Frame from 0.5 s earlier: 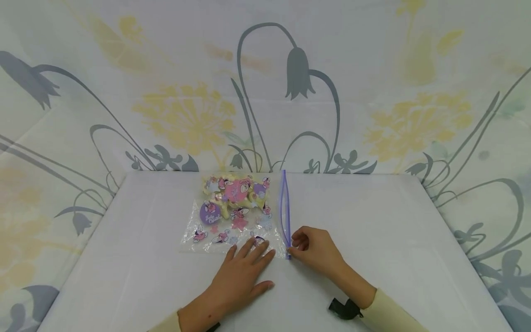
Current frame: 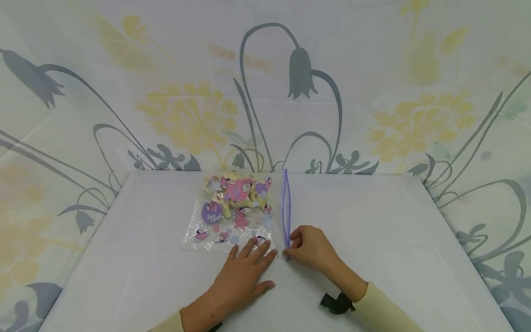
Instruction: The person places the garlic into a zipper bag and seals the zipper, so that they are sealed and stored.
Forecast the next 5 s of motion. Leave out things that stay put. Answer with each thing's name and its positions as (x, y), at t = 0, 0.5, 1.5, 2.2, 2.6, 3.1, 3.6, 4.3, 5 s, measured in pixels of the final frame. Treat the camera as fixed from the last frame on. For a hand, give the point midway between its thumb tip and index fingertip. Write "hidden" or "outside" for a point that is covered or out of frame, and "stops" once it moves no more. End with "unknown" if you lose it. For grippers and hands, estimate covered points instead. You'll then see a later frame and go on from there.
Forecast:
clear cartoon-printed zipper bag of garlic: (239, 212) (240, 212) (238, 211) (238, 211) (238, 211) (239, 211) (241, 211) (247, 208) (255, 205)
left hand: (277, 266) (278, 266) (299, 272) (289, 243) (289, 247) (290, 252) (291, 249) (294, 252) (300, 248)
right hand: (290, 246) (289, 247) (290, 241) (290, 241) (291, 248) (290, 244) (293, 222) (298, 196) (308, 177)

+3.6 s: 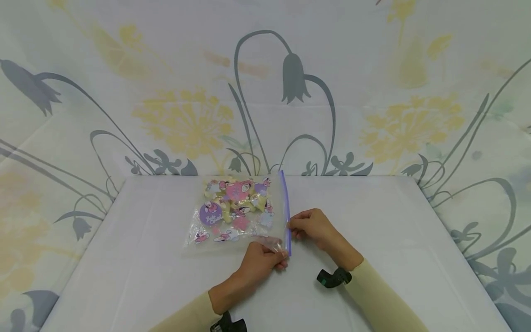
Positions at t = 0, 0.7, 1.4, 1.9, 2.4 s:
clear cartoon-printed zipper bag of garlic: (239, 214) (244, 212) (253, 208) (261, 210) (263, 213)
left hand: (289, 251) (293, 253) (298, 249) (311, 250) (319, 278)
right hand: (290, 224) (296, 198) (304, 179) (310, 177) (313, 182)

